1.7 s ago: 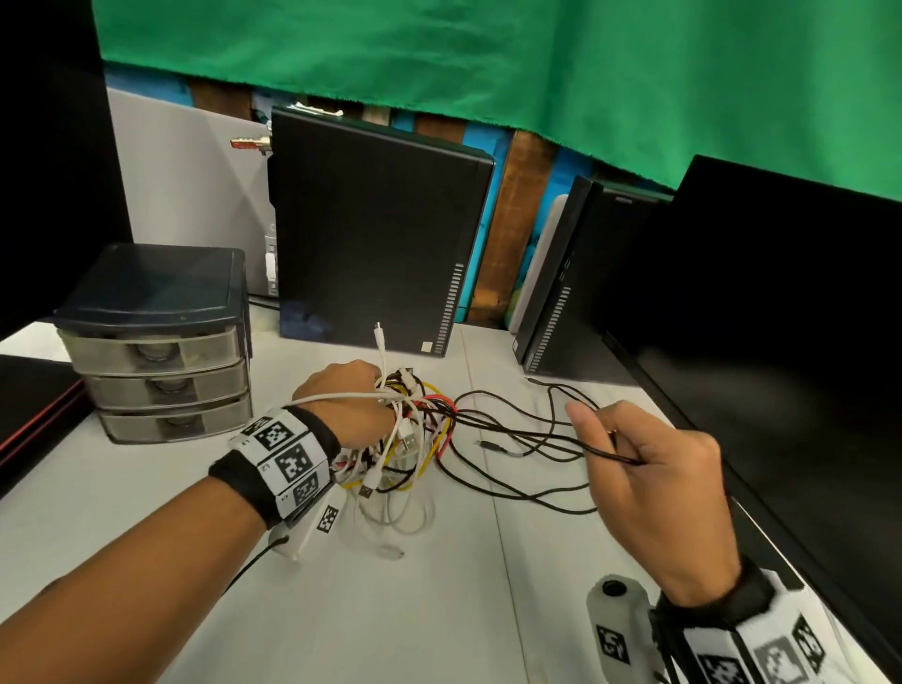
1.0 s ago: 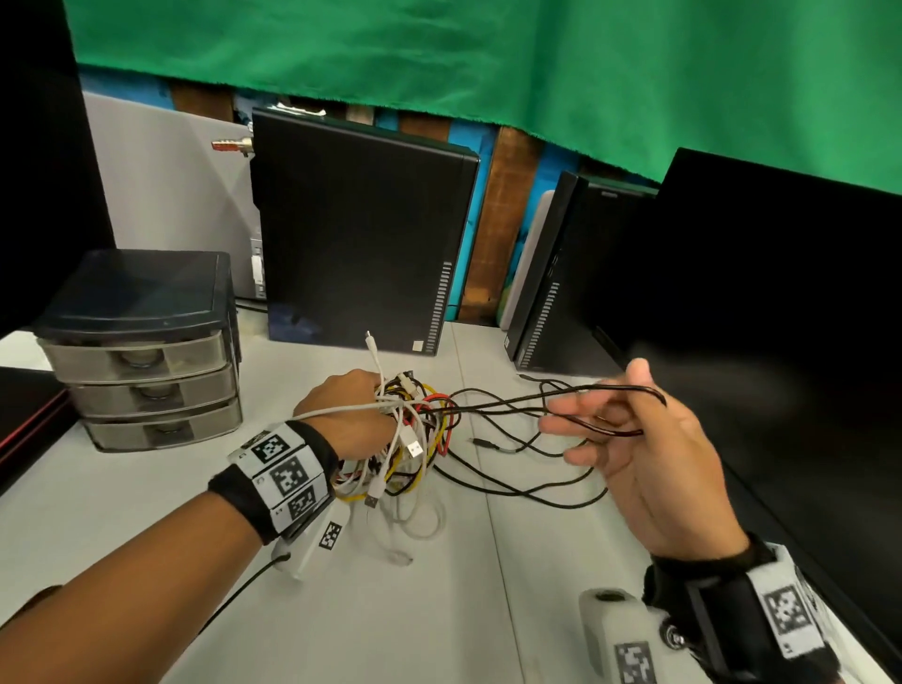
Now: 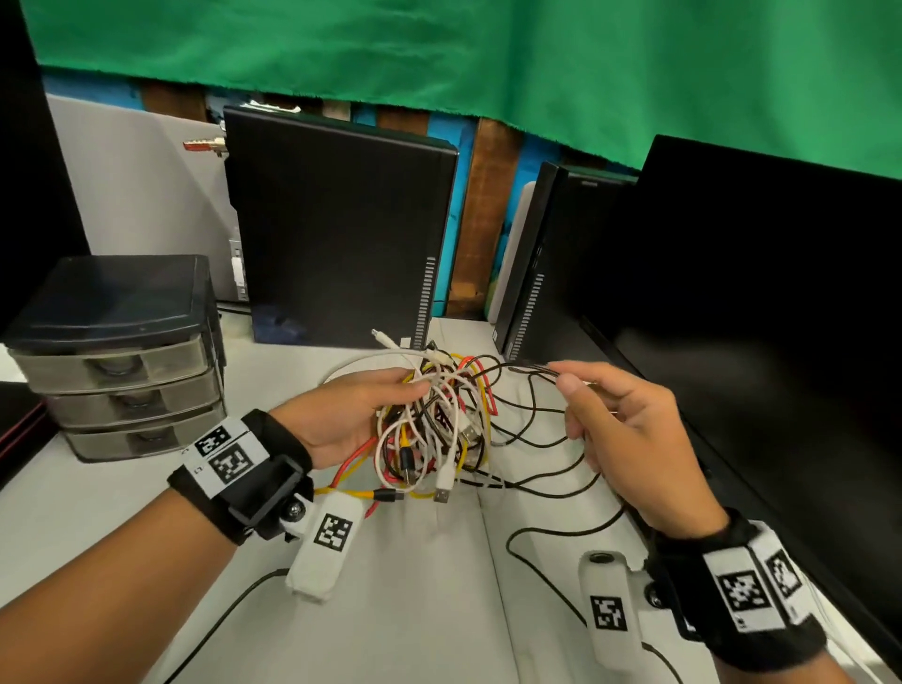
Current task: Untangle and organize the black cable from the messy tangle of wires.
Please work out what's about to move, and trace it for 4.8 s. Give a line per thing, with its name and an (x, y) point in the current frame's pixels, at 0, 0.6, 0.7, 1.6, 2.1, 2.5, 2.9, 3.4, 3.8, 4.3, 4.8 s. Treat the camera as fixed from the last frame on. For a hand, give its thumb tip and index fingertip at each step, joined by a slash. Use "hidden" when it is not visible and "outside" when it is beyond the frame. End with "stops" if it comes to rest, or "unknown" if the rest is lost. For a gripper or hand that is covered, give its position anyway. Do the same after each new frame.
tangled bundle of red, yellow and white wires: (431, 424) (463, 461) (463, 457) (468, 467) (462, 477) (476, 468) (470, 454) (493, 449) (505, 446) (498, 466) (501, 468)
thin black cable: (543, 372) (530, 425) (529, 426) (539, 443) (525, 461) (519, 469) (493, 448) (511, 431) (516, 460) (501, 466) (504, 461)
left hand: (432, 388)/(444, 389) (464, 450)/(473, 417) (459, 456)/(472, 416) (461, 455)/(488, 417) (470, 459)/(500, 422) (488, 470)/(512, 432) (461, 407)/(485, 420) (464, 386)/(488, 393) (505, 430)/(506, 372) (494, 395)/(503, 402) (482, 384)/(513, 392)
right hand: (566, 378)/(548, 366) (528, 423)/(511, 424) (525, 429)/(512, 436) (493, 436)/(489, 457) (488, 452)/(478, 471) (483, 456)/(469, 472) (509, 417)/(494, 432) (553, 400)/(510, 397) (530, 392)/(484, 387) (529, 441)/(482, 427) (516, 412)/(492, 418)

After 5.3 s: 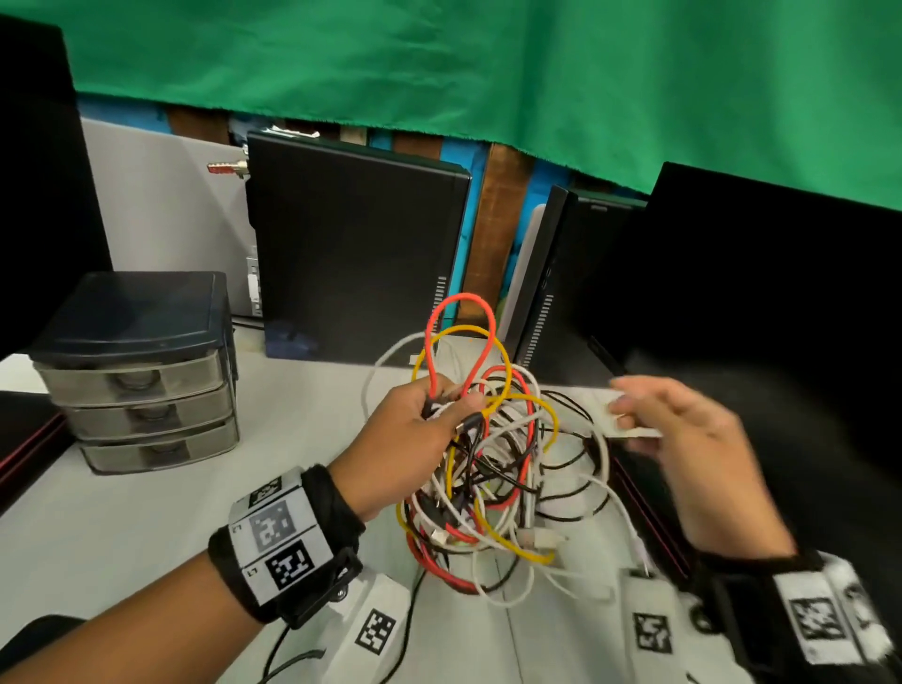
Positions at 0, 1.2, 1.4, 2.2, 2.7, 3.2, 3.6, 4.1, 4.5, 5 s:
tangled bundle of red, yellow and white wires: (479, 465) (472, 468) (445, 450) (457, 464) (424, 417) (481, 469) (479, 478) (475, 469) (413, 401) (418, 377)
thin black cable: (500, 465) (520, 470) (541, 409) (491, 481) (531, 423) (473, 518) (502, 517) (516, 524) (535, 466) (497, 477)
left hand: (479, 392)/(481, 413) (494, 417)/(481, 411) (449, 381)/(441, 399) (480, 414)/(464, 417) (441, 364)/(430, 379) (483, 465)/(478, 449) (494, 435)/(487, 431) (506, 468)/(490, 442) (411, 354)/(414, 366) (402, 329)/(417, 324)
right hand: (625, 395)/(605, 389) (505, 442)/(505, 474) (563, 413)/(552, 437) (472, 459)/(475, 477) (573, 449)/(549, 460) (473, 469)/(464, 507) (504, 467)/(509, 504) (512, 443)/(506, 484) (526, 457)/(538, 499) (535, 440)/(543, 395)

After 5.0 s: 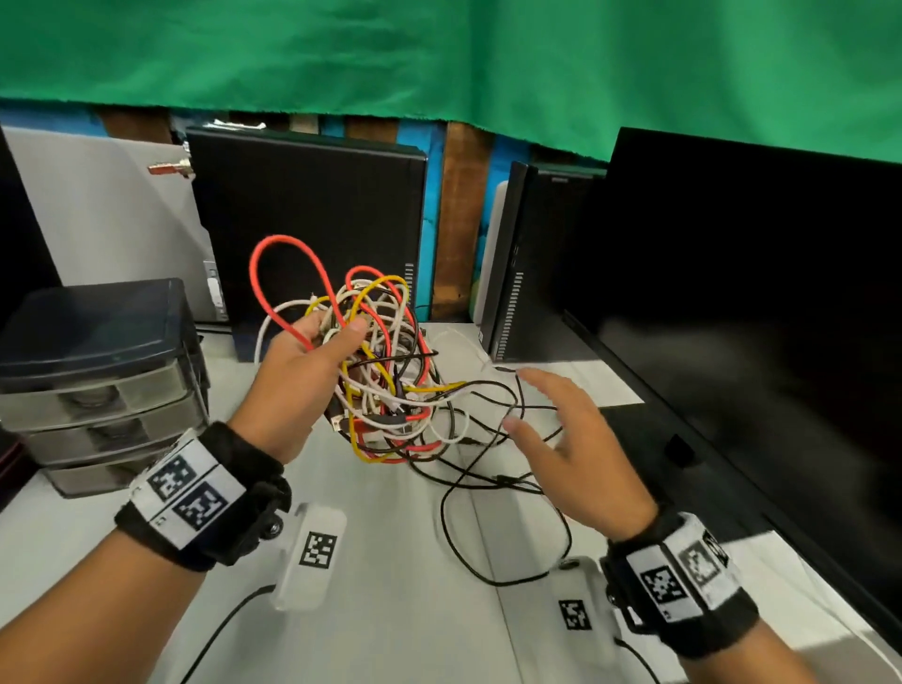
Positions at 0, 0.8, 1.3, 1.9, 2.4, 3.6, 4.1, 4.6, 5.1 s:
tangled bundle of red, yellow and white wires: (383, 367) (430, 446) (398, 400) (368, 372) (290, 346) (269, 309) (361, 338) (390, 349) (421, 353)
thin black cable: (472, 458) (484, 465) (491, 427) (475, 399) (495, 375) (490, 437) (444, 427) (464, 422) (472, 431)
left hand: (362, 320)/(378, 313) (432, 382)/(439, 391) (351, 372)/(375, 372) (338, 373)/(351, 348) (248, 344)/(262, 324) (220, 289)/(250, 261) (297, 302)/(326, 302) (348, 309)/(362, 308) (414, 353)/(407, 313)
right hand: (508, 418)/(514, 373) (464, 466)/(446, 472) (469, 449)/(472, 465) (492, 424)/(486, 444) (572, 377)/(590, 400) (541, 456)/(551, 423) (461, 452)/(446, 469) (478, 437)/(453, 459) (475, 443)/(444, 444)

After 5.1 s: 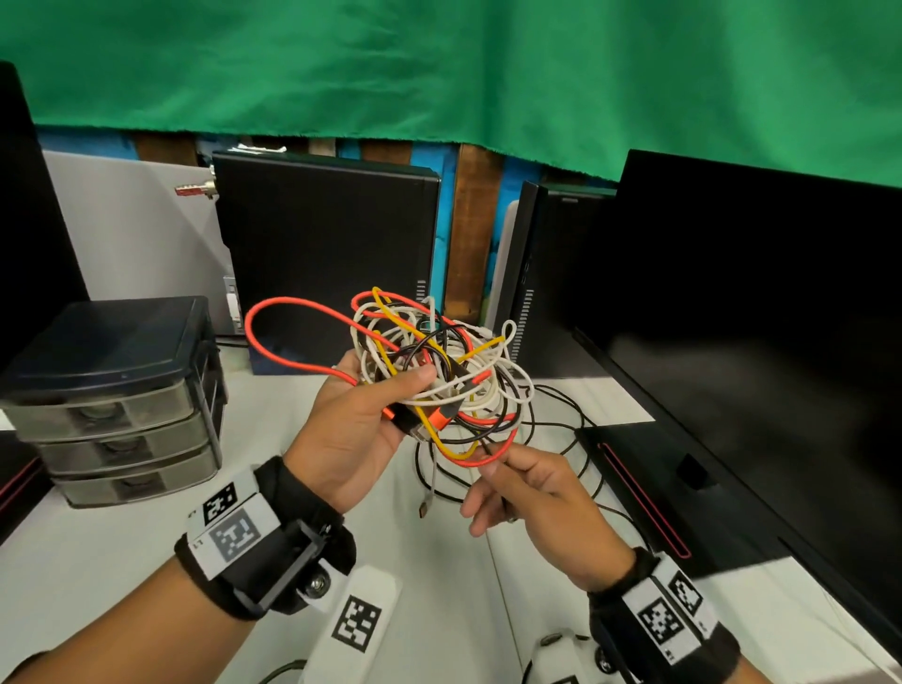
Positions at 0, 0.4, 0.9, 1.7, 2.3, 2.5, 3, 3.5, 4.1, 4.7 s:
tangled bundle of red, yellow and white wires: (434, 371) (430, 371) (456, 389) (460, 423) (432, 406) (375, 368) (344, 372) (315, 392) (341, 372) (351, 375)
thin black cable: (483, 448) (468, 461) (475, 454) (499, 441) (529, 357) (522, 336) (521, 238) (525, 107) (442, 392) (385, 349)
left hand: (428, 372)/(421, 331) (404, 360)/(411, 333) (446, 395)/(439, 352) (497, 458)/(470, 388) (441, 451)/(437, 393) (370, 411)/(373, 372) (346, 391)/(333, 363) (318, 410)/(308, 388) (351, 392)/(332, 358) (364, 391)/(344, 352)
right hand: (486, 461)/(456, 462) (463, 477)/(438, 483) (470, 470)/(437, 471) (499, 443)/(506, 457) (563, 354)/(581, 368) (593, 309)/(606, 310) (615, 116)/(631, 194) outside/(612, 23) (516, 398)/(491, 353) (400, 339)/(396, 349)

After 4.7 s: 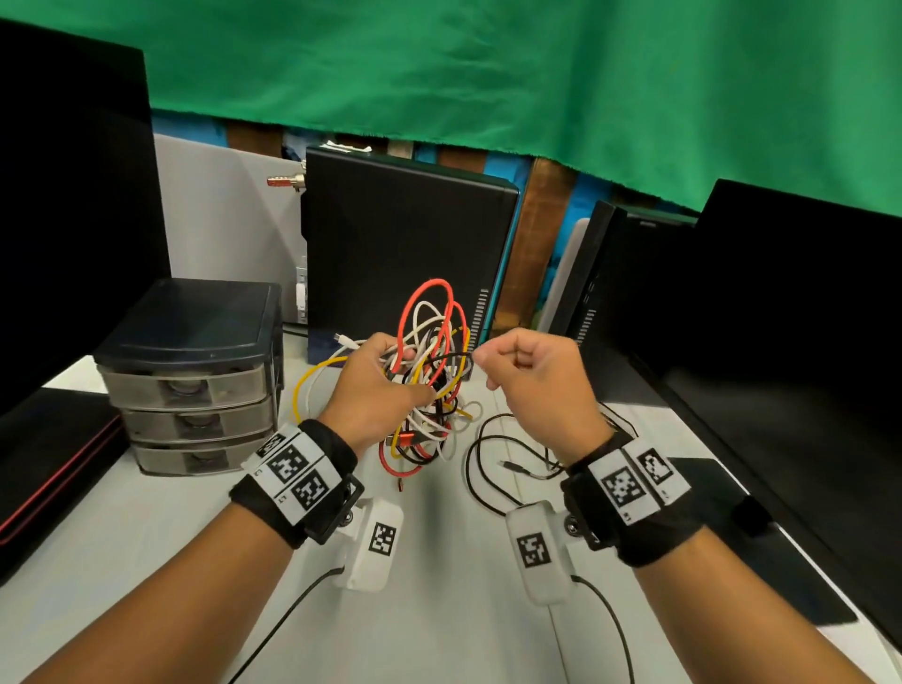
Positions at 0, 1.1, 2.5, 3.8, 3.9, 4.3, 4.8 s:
tangled bundle of red, yellow and white wires: (423, 378) (447, 407) (465, 388) (458, 394) (459, 396) (473, 402) (474, 397)
thin black cable: (465, 357) (464, 388) (522, 381) (505, 378) (506, 378) (502, 396) (513, 380)
left hand: (435, 396)/(418, 355) (460, 408)/(450, 374) (480, 403)/(463, 364) (479, 400)/(460, 364) (483, 400)/(465, 364) (467, 366)/(487, 361) (464, 363)/(482, 360)
right hand: (481, 349)/(476, 358) (449, 385)/(440, 400) (543, 367)/(559, 372) (498, 370)/(489, 367) (489, 368)/(485, 363) (483, 367)/(482, 371) (508, 368)/(502, 375)

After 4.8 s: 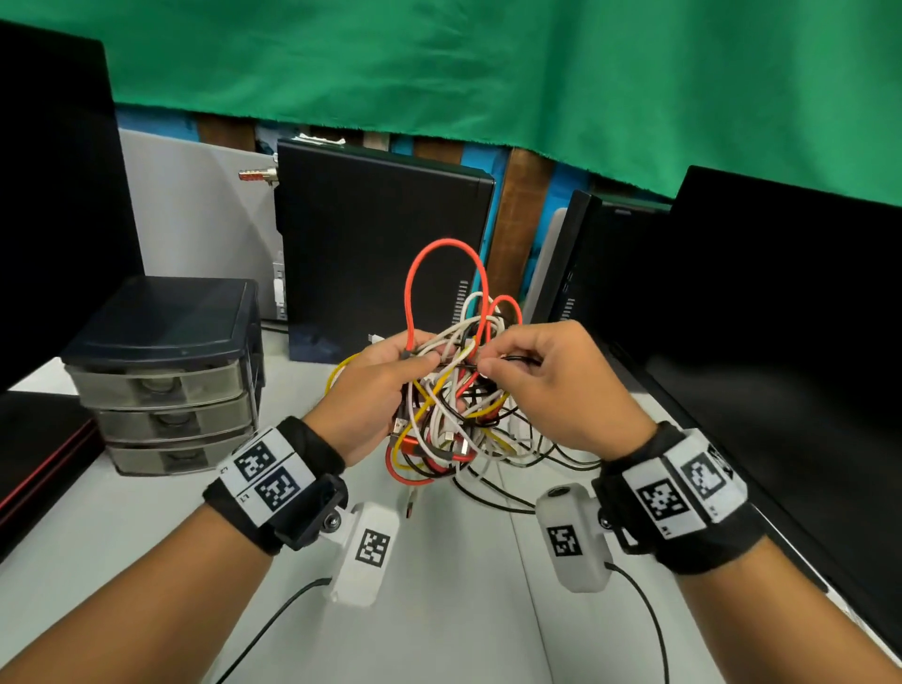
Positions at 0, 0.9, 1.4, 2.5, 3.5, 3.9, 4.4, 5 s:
tangled bundle of red, yellow and white wires: (448, 388) (440, 382) (443, 396) (445, 391) (418, 377) (392, 362) (374, 361) (407, 373)
thin black cable: (486, 369) (496, 416) (522, 363) (523, 337) (524, 328) (532, 341) (526, 385) (464, 407)
left hand: (437, 354)/(455, 350) (414, 368)/(430, 341) (409, 390)/(442, 360) (406, 302)/(460, 321) (373, 290)/(436, 316) (347, 274)/(411, 305) (325, 263)/(403, 304) (347, 287)/(440, 323)
right hand: (481, 358)/(475, 365) (512, 399)/(509, 410) (533, 364)/(536, 380) (527, 322)/(546, 376) (590, 295)/(573, 367) (591, 301)/(630, 359) (589, 339)/(552, 396) (472, 387)/(486, 401)

